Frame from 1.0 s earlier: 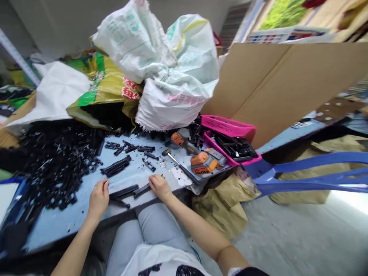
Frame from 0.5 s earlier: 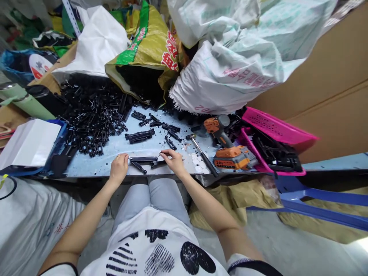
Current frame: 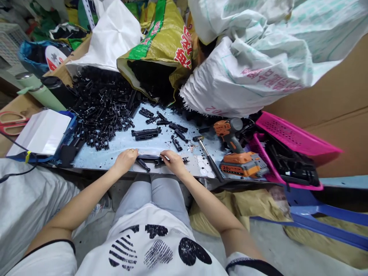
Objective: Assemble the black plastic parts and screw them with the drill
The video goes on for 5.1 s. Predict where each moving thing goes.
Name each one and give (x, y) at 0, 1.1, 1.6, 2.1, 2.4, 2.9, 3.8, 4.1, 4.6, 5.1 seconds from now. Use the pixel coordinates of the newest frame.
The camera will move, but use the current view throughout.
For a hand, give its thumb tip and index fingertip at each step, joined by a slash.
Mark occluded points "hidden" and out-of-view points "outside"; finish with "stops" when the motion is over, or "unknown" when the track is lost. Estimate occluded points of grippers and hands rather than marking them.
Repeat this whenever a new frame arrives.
black hinged plastic arm: (148, 158) (148, 160) (150, 164) (169, 194) (146, 145) (151, 135) stops
black plastic link bar: (171, 162) (168, 161) (167, 166) (177, 195) (148, 148) hidden hidden hidden hidden hidden
black hinged plastic arm: hidden hidden hidden hidden hidden hidden (158, 156) (158, 157) (164, 150) (166, 145)
left hand: (137, 154)/(136, 154) (160, 165)/(157, 157) (154, 161)/(148, 163) (158, 196)/(169, 179) (155, 150)/(154, 139) (148, 122)/(149, 117) (126, 122)/(125, 121) (129, 124)/(127, 124) (152, 138)/(154, 133) (158, 147)/(161, 140)
right hand: (162, 156)/(159, 155) (165, 165)/(160, 156) (167, 170)/(175, 165) (154, 169)/(149, 163) (160, 118)/(160, 115) (161, 108)/(164, 107) (150, 164)/(149, 151) (152, 160)/(149, 151) (164, 140)/(161, 134) (163, 149)/(160, 137)

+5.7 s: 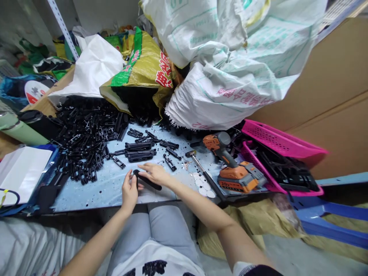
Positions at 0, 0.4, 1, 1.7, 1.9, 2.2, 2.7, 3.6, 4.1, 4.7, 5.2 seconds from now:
black hinged plastic arm: (147, 181) (149, 186) (150, 188) (144, 182) (143, 183) (141, 184) (140, 185) (146, 184) stops
black plastic link bar: hidden hidden (163, 176) (167, 193) (167, 190) (164, 187) (163, 187) (169, 187) stops
left hand: (135, 175)/(132, 168) (138, 189)/(133, 180) (145, 178)/(148, 167) (153, 184)/(154, 178) (162, 192)/(157, 179) (156, 191)/(154, 179) (160, 194)/(156, 183) (151, 155)/(144, 143) (151, 154)/(144, 142) stops
right hand: (140, 171)/(137, 163) (161, 126)/(158, 124) (179, 172)/(179, 167) (171, 195)/(173, 190) (166, 193)/(169, 188) (165, 189)/(166, 185) (165, 190)/(166, 184) (138, 132)/(137, 130) (136, 127)/(136, 126) (134, 122)/(137, 123) (135, 130)/(134, 130)

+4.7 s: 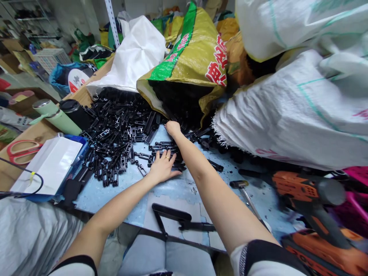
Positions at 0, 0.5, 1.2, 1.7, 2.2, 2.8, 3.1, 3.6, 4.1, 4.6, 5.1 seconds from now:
left hand: (182, 172)/(176, 154) (182, 170)/(176, 156) (153, 177)/(156, 175) (152, 209)/(155, 205) (154, 207)/(157, 205) (153, 208)/(156, 205) (155, 212)/(158, 210) (153, 209)/(156, 207) (168, 224)/(170, 210) (183, 228)/(182, 212) (169, 228)/(174, 217)
right hand: (166, 125)/(168, 126) (166, 134)/(164, 134) (182, 173)/(182, 166) (190, 217)/(192, 210) (189, 221)/(186, 216) (191, 227)/(186, 218) (192, 229)/(186, 219) (192, 230)/(186, 219) (188, 235)/(188, 218) (192, 235)/(185, 215) (198, 247)/(192, 218)

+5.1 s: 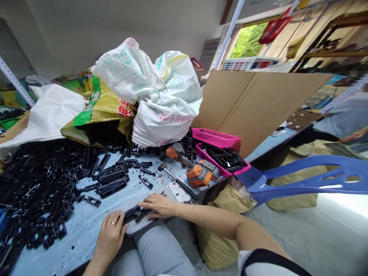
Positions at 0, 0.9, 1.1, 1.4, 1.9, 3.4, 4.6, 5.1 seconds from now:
black hinged plastic arm: (130, 213) (122, 225) (124, 232) (126, 238) (148, 275) (115, 202) (114, 196) (114, 196)
black plastic link bar: (147, 211) (140, 220) (140, 227) (142, 232) (157, 264) (117, 204) hidden hidden
black hinged plastic arm: hidden hidden hidden hidden hidden (133, 186) (131, 209) (130, 201)
left hand: (125, 225)/(125, 214) (121, 218)/(119, 225) (120, 222)/(117, 229) (124, 230)/(118, 238) (135, 271)/(141, 235) (115, 210)/(113, 205) (120, 207)/(120, 197) (123, 206)/(123, 195)
right hand: (147, 221)/(138, 205) (141, 228)/(148, 214) (140, 231)/(147, 218) (144, 238)/(151, 223) (126, 240)/(120, 236) (138, 186)/(132, 189) (126, 198)/(122, 192) (128, 206)/(122, 193)

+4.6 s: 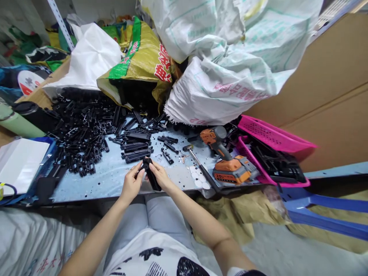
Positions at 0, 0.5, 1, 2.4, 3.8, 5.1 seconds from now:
black hinged plastic arm: (152, 175) (154, 168) (147, 174) (144, 175) (146, 175) (140, 174)
left hand: (143, 169)/(143, 161) (147, 170)/(149, 161) (134, 173)/(131, 167) (144, 177)/(147, 172) (159, 152)/(160, 153) (134, 178)/(132, 172)
right hand: (150, 164)/(145, 157) (152, 172)/(148, 158) (146, 152)/(143, 144) (168, 177)/(170, 172) (184, 147)/(185, 139) (232, 191)/(249, 175)

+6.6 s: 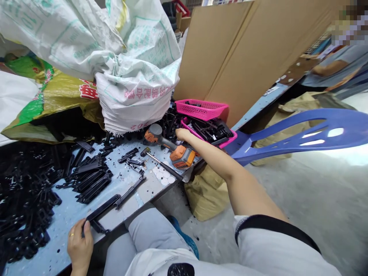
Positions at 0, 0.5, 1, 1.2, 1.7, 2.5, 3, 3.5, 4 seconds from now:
black hinged plastic arm: (103, 209) (103, 208) (105, 207) (106, 206) (111, 202) (111, 202) (112, 202) (110, 203) (113, 201)
black plastic link bar: (131, 191) (131, 191) (131, 191) (131, 191) (131, 191) (131, 191) (118, 198) stops
thin metal pin: hidden hidden hidden (167, 136) (95, 212) (80, 214) hidden hidden hidden
left hand: (87, 223)/(86, 219) (89, 222)/(88, 218) (88, 222)/(87, 218) (95, 213)/(93, 205) (91, 203)/(92, 200) (82, 216)/(81, 208) (91, 214)/(88, 202) (100, 227)/(100, 231) (101, 225)/(104, 227)
right hand: (179, 139)/(178, 135) (178, 140)/(178, 137) (182, 137)/(183, 134) (168, 139)/(169, 140) (167, 134)/(170, 133) (141, 148)/(141, 145) (114, 197)/(114, 196) (91, 230)/(82, 222) (90, 226)/(82, 219)

